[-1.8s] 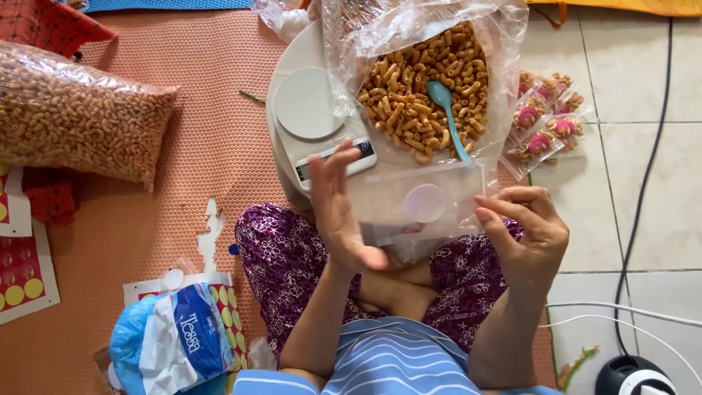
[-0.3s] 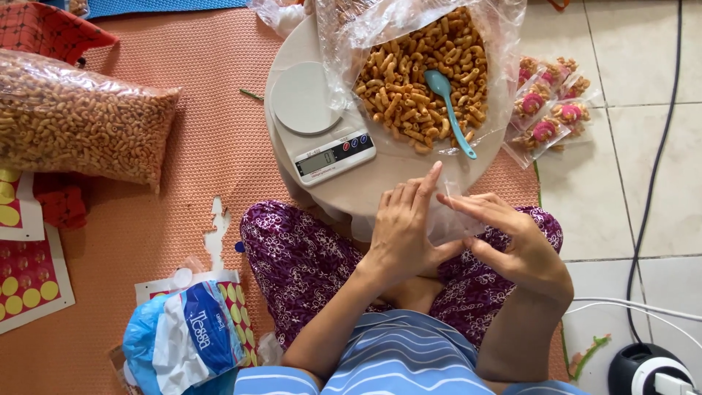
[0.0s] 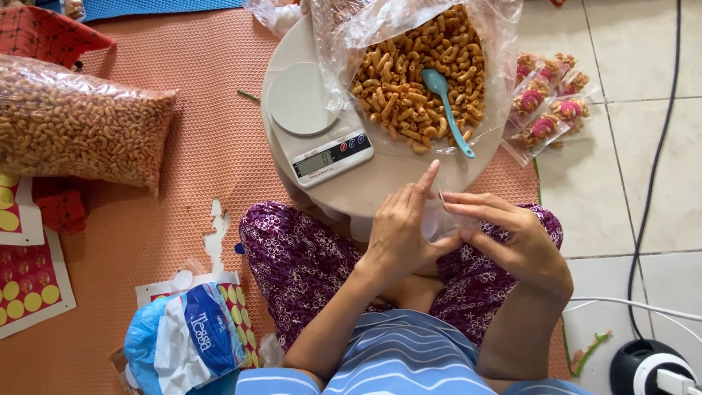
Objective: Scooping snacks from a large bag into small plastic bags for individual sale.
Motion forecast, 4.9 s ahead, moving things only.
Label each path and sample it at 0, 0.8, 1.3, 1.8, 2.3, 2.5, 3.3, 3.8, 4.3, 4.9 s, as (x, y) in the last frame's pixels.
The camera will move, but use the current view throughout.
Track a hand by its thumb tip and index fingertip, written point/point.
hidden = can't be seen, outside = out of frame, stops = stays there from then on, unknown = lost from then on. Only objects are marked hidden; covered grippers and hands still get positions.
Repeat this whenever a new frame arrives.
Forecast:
small clear zip bag with round sticker: (441, 217) (412, 216) (415, 211) (399, 202) (404, 191) (409, 186) (407, 177) (408, 167) (411, 154) (414, 150)
teal plastic spoon: (448, 110) (448, 110) (449, 93) (442, 123) (472, 104) (450, 98) (483, 107) (484, 93) (500, 86) (488, 91)
left hand: (460, 234)/(436, 163) (436, 219)/(414, 163) (443, 212)/(411, 156) (430, 201)/(391, 151) (434, 194)/(387, 144) (438, 189)/(390, 140) (435, 181)/(386, 136) (433, 173)/(388, 128) (431, 159)/(390, 120) (437, 154)/(388, 114)
right hand: (461, 235)/(445, 207) (458, 164)/(471, 135) (449, 115)/(452, 103) (458, 127)/(451, 126) (483, 111)/(476, 103) (464, 111)/(457, 104) (502, 102)/(504, 85) (528, 89)/(532, 73) (550, 63)/(563, 36) (518, 61)/(530, 23)

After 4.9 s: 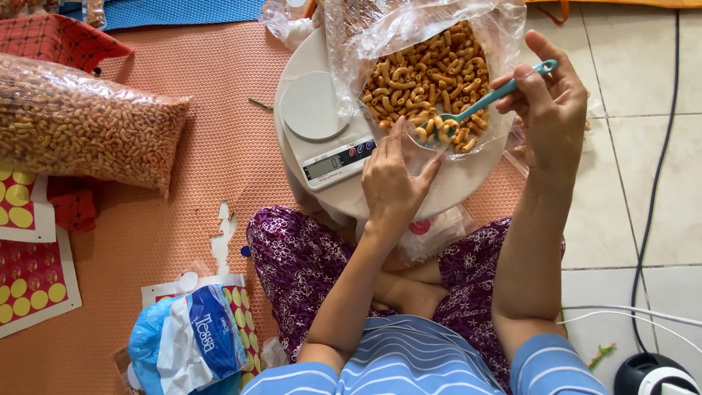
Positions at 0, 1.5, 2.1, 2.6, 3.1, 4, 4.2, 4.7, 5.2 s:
teal plastic spoon: (493, 98) (469, 54) (455, 99) (487, 113) (487, 106) (501, 102) (502, 101) (506, 101) (483, 108)
right hand: (522, 70)/(532, 35) (467, 74)/(463, 62) (469, 117)/(466, 110) (516, 108)/(515, 93) (531, 102)/(528, 90) (545, 89)/(548, 70) (549, 89)/(549, 72) (556, 75)/(556, 52) (504, 84)/(512, 46)

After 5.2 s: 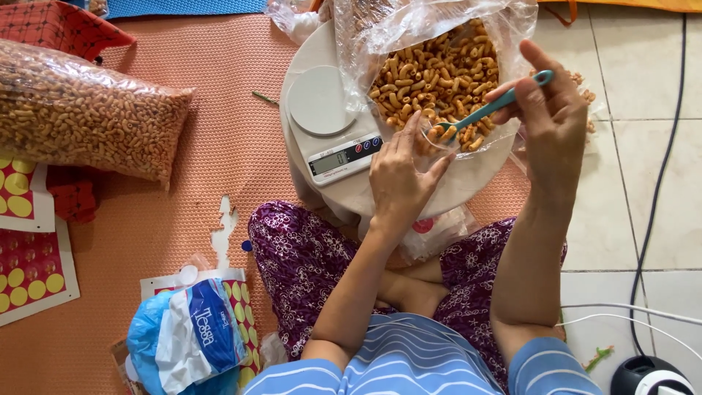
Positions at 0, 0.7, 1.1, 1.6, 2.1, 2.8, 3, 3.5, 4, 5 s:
small clear zip bag with round sticker: (430, 148) (431, 147) (427, 144) (428, 145) (441, 146) (448, 138) (450, 135) (451, 135) (445, 134) (439, 154)
teal plastic spoon: (494, 106) (520, 120) (534, 113) (473, 107) stops
left hand: (453, 158)/(415, 113) (458, 157)/(420, 110) (452, 155)/(415, 109) (462, 155)/(415, 108) (466, 159)/(426, 107) (467, 168)/(409, 109) (456, 164)/(415, 109) (461, 162)/(437, 123) (469, 162)/(424, 109) (452, 126)/(447, 138)
right hand: (517, 83)/(526, 44) (572, 112)/(582, 75) (591, 112)/(592, 108) (467, 143)/(468, 131) (454, 148)/(461, 149) (492, 127)/(496, 137) (493, 126)/(494, 136) (492, 127)/(496, 136) (464, 132)/(473, 115) (452, 139)/(458, 129)

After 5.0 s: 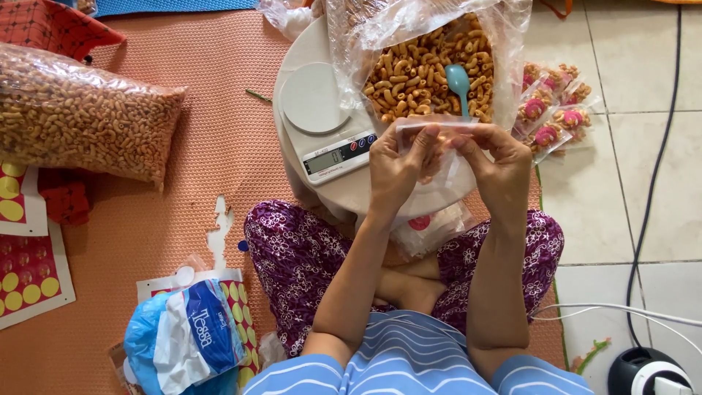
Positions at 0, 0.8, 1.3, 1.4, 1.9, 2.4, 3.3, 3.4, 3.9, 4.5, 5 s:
small clear zip bag with round sticker: (435, 151) (440, 147) (452, 141) (448, 137) (441, 140) (422, 148) (413, 147) (413, 148) (416, 152) (416, 147) (418, 144)
teal plastic spoon: (464, 103) (464, 103) (464, 103) (464, 103) (464, 103) (464, 103) (464, 103) (464, 103) (472, 77) (492, 89) (493, 85)
left hand: (448, 124)/(443, 136) (444, 133)/(438, 130) (456, 148)/(448, 142) (447, 141)/(443, 135) (438, 136)/(437, 124) (465, 158)/(378, 98) (441, 156)/(396, 108) (440, 157)/(396, 109) (438, 158)/(399, 111) (434, 155)/(395, 112) (436, 152)/(399, 107)
right hand: (448, 136)/(454, 127) (440, 141)/(449, 133) (466, 126)/(474, 114) (466, 131)/(470, 109) (442, 151)/(456, 125) (413, 184)/(427, 155) (465, 155)/(482, 129) (462, 159)/(479, 132) (480, 88)/(481, 74) (520, 82)/(518, 68) (543, 84)/(546, 71)

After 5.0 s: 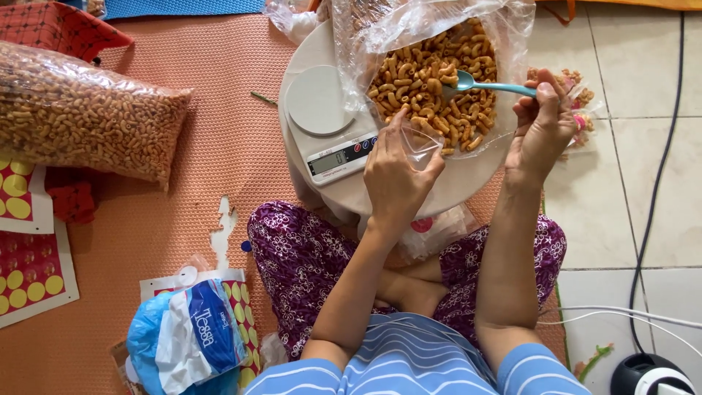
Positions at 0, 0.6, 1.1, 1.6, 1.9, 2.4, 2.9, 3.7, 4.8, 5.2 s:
small clear zip bag with round sticker: (420, 145) (421, 143) (423, 145) (422, 142) (419, 137) (428, 144) (429, 157) (433, 157) (441, 139) (442, 139)
teal plastic spoon: (494, 87) (506, 100) (488, 124) (515, 105) (461, 105) (451, 111) stops
left hand: (437, 153)/(401, 109) (435, 153)/(399, 107) (440, 150)/(400, 106) (442, 151)/(399, 105) (456, 149)/(401, 101) (460, 156)/(408, 102) (408, 122)/(417, 106) (418, 109)/(429, 99) (458, 143)/(426, 90) (459, 151)/(444, 98)
right hand: (543, 86)/(546, 73) (569, 80)/(569, 60) (529, 110)/(528, 84) (564, 101)/(562, 81) (467, 141)/(461, 130) (449, 136)/(450, 123) (456, 132)/(471, 108) (461, 108)/(467, 101) (447, 130)/(452, 129) (461, 124)/(464, 125)

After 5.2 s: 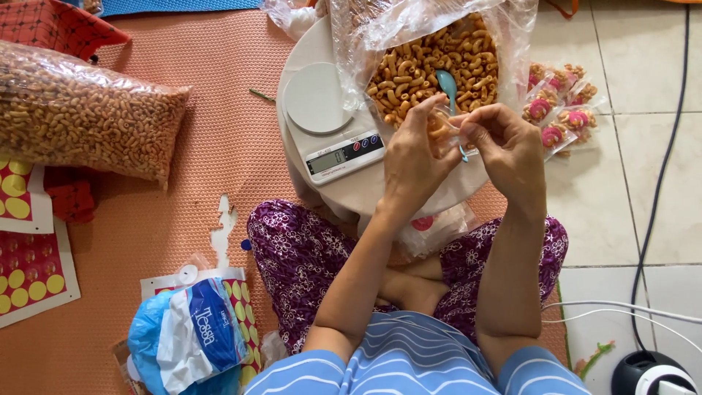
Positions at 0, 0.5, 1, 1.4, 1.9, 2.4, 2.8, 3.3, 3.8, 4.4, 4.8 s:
small clear zip bag with round sticker: (442, 137) (439, 149) (443, 148) (438, 149) (436, 154) (443, 169) (443, 167) (447, 169) (450, 175) stops
left hand: (459, 149)/(445, 95) (446, 125)/(431, 95) (453, 125)/(446, 120) (426, 112)/(436, 125) (422, 115)/(433, 128) (422, 123)/(440, 127) (436, 132)/(441, 132) (436, 132)/(442, 138) (441, 136)/(448, 139) (446, 140)/(450, 143) (460, 146)/(454, 143)
right hand: (462, 122)/(465, 123) (458, 117)/(464, 111) (469, 121)/(490, 96) (458, 134)/(483, 100) (454, 139)/(459, 124) (486, 128)/(479, 123) (479, 130)/(476, 126) (476, 131)/(474, 130) (472, 138)/(469, 141) (464, 143)/(462, 141) (467, 148)/(466, 149)

